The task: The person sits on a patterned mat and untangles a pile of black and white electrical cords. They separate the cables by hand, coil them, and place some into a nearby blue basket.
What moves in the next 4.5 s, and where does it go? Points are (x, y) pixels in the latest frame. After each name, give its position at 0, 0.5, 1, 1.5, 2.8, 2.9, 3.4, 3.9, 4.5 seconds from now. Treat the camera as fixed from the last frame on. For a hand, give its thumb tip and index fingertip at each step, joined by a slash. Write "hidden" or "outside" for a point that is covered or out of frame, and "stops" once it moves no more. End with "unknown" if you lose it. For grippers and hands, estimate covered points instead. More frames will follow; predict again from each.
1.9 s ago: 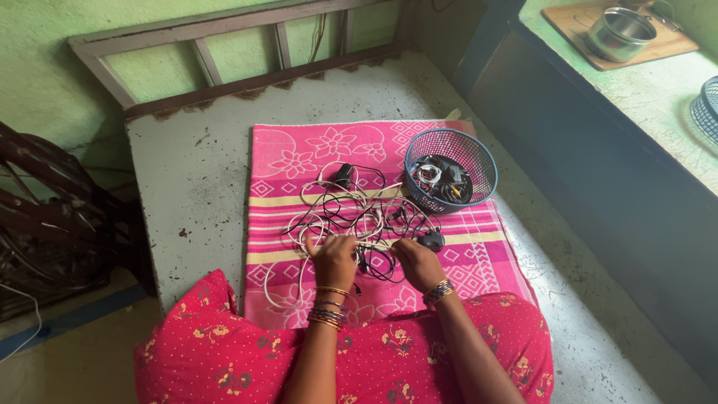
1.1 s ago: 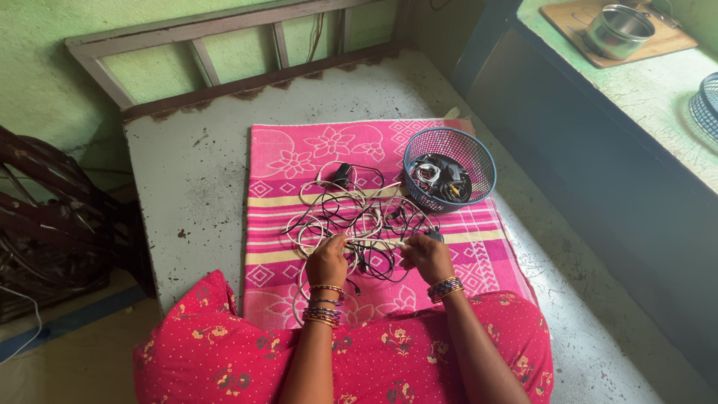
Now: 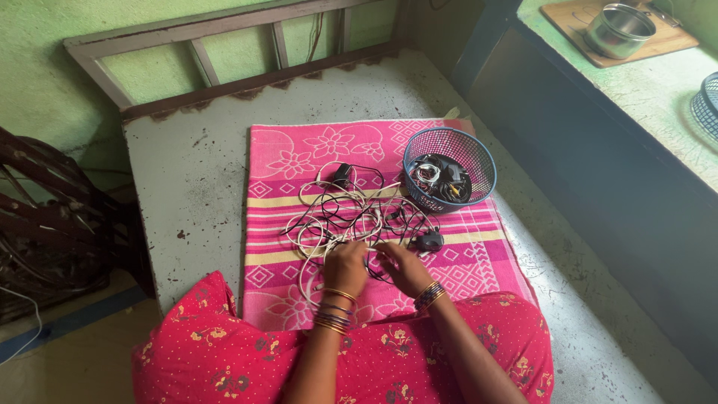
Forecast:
left hand: (362, 253)/(366, 251) (364, 251)/(361, 254) (333, 245)/(337, 236) (355, 248)/(356, 248) (413, 325)/(407, 311) (416, 367)/(410, 358) (366, 269)/(362, 252) (375, 269)/(372, 257) (381, 249)/(376, 232)
right hand: (383, 260)/(379, 252) (387, 260)/(387, 256) (400, 246)/(403, 248) (397, 246)/(402, 246) (395, 252)/(399, 253) (394, 248)/(400, 255) (395, 249)/(401, 255) (395, 247)/(404, 254) (391, 256)/(386, 248)

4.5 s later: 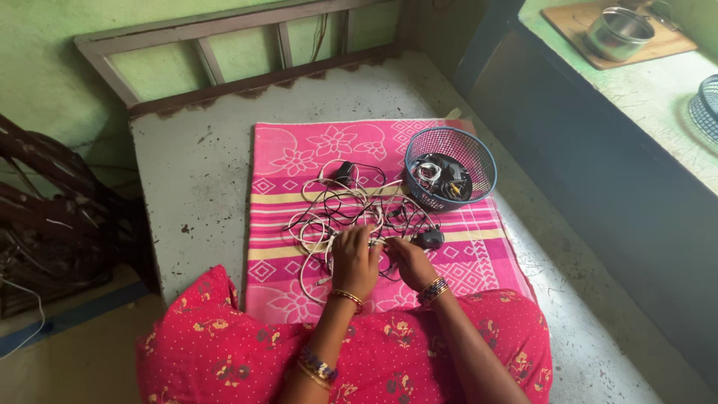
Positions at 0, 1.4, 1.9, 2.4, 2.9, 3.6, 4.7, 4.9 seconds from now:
white cable: (348, 224) (359, 223) (358, 220) (363, 196) (358, 191) (360, 183) (357, 224) (357, 222)
left hand: (379, 242)/(375, 225) (335, 237)/(337, 234) (320, 239)/(315, 241) (355, 196)/(362, 191) (351, 203)/(333, 206) (348, 183)/(351, 184) (364, 241)/(364, 243) (362, 240)/(360, 242)
right hand: (389, 250)/(385, 242) (419, 225)/(416, 231) (455, 230)/(451, 228) (420, 218)/(412, 219) (418, 204)/(413, 197) (398, 197)/(392, 197) (389, 242)/(389, 244) (390, 239)/(388, 237)

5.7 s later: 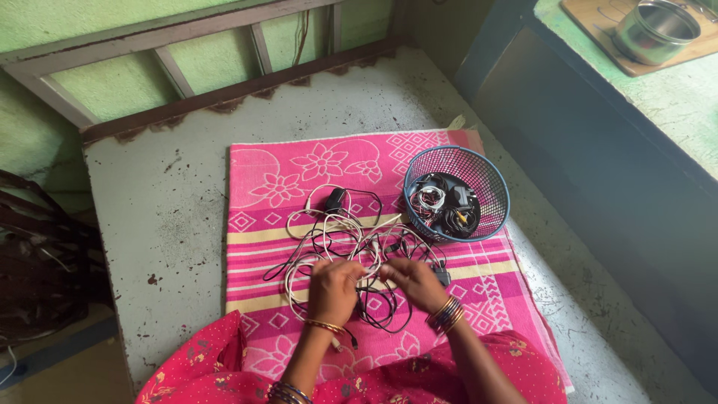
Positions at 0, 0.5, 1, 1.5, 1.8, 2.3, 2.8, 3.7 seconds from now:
left hand: (358, 267)/(360, 270) (354, 262)/(361, 268) (363, 262)/(367, 264) (338, 257)/(335, 244) (371, 259)/(372, 261) (344, 249)/(350, 244) (365, 251)/(363, 244) (364, 256)/(364, 257)
right hand: (383, 270)/(385, 278) (388, 259)/(388, 266) (383, 260)/(388, 263) (404, 244)/(402, 254) (387, 259)/(392, 270) (402, 258)/(396, 250) (403, 259)/(400, 248) (389, 263)/(388, 262)

